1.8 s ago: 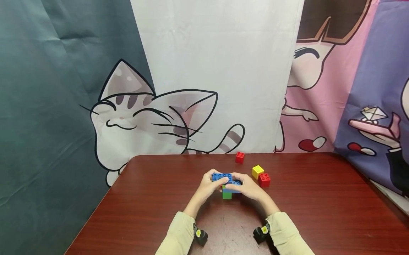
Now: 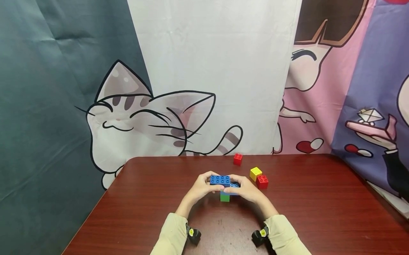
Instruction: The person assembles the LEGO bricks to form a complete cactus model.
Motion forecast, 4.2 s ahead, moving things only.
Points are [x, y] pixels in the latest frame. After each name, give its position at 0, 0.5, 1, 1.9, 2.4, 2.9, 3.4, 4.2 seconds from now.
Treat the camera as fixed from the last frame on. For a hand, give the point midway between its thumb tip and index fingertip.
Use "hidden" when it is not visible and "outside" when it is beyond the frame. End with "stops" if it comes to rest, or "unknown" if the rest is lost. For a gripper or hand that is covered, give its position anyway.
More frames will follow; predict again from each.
square blue LEGO brick: hidden hidden [238, 183] [237, 184] [237, 183] [238, 183] [238, 180] [238, 174]
right hand: [223, 186] [227, 179] [235, 174] [234, 186] [234, 187] [235, 185] [237, 181] [238, 173]

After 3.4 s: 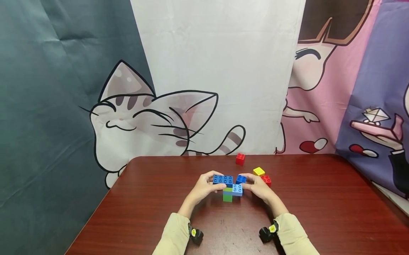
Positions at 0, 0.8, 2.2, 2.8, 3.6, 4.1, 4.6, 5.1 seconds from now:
square blue LEGO brick: [241, 180] [241, 174] [219, 166] [218, 170] [216, 172] stops
right hand: [240, 181] [241, 173] [220, 163] [217, 169] [215, 171] stops

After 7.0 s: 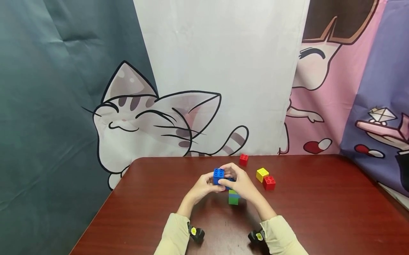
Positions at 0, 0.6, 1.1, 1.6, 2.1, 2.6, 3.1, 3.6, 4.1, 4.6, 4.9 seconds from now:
long blue LEGO brick: [228, 183] [228, 185] [226, 184] [222, 183] [219, 184] [217, 188] [218, 189] [219, 189] [219, 187] [218, 186] [217, 184]
green and light blue LEGO stack: [234, 196] [234, 195] [233, 195] [228, 196] [224, 199] [223, 202] [223, 204] [224, 204] [224, 202] [224, 200] [222, 198]
square blue LEGO brick: [219, 175] [218, 175] [216, 175] [212, 174] [209, 175] [207, 178] [208, 179] [209, 179] [209, 177] stops
flat red LEGO piece: hidden [224, 187] [224, 187] [224, 187] [224, 187] [224, 187] [224, 187] [225, 184] [227, 183] [229, 181] [231, 180]
left hand: [225, 183] [224, 182] [223, 181] [218, 182] [214, 184] [214, 186] [214, 187] [215, 187] [215, 185] stops
right hand: [219, 175] [222, 173] [224, 172] [228, 171] [231, 174] [226, 181] [225, 183] [225, 188] [226, 187] [228, 181] [229, 179]

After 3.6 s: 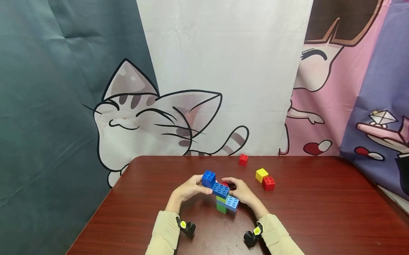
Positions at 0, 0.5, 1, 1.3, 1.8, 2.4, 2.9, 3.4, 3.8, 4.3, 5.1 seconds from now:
long blue LEGO brick: [219, 188] [218, 187] [217, 185] [217, 184] [216, 183] [214, 178] stops
green and light blue LEGO stack: [223, 204] [224, 202] [223, 199] [222, 198] [222, 197] [220, 191] stops
square blue LEGO brick: [208, 178] [208, 177] [208, 176] [207, 175] [206, 174] [204, 171] stops
flat red LEGO piece: [224, 184] [227, 183] [228, 181] [230, 180] [234, 178] [236, 177] [236, 178] [233, 180] stops
left hand: [214, 186] [214, 184] [213, 184] [213, 182] [212, 181] [210, 178] stops
right hand: [224, 187] [225, 187] [227, 181] [228, 179] [231, 176] [236, 172] [235, 173] [231, 175] [231, 176] [231, 175] [228, 179]

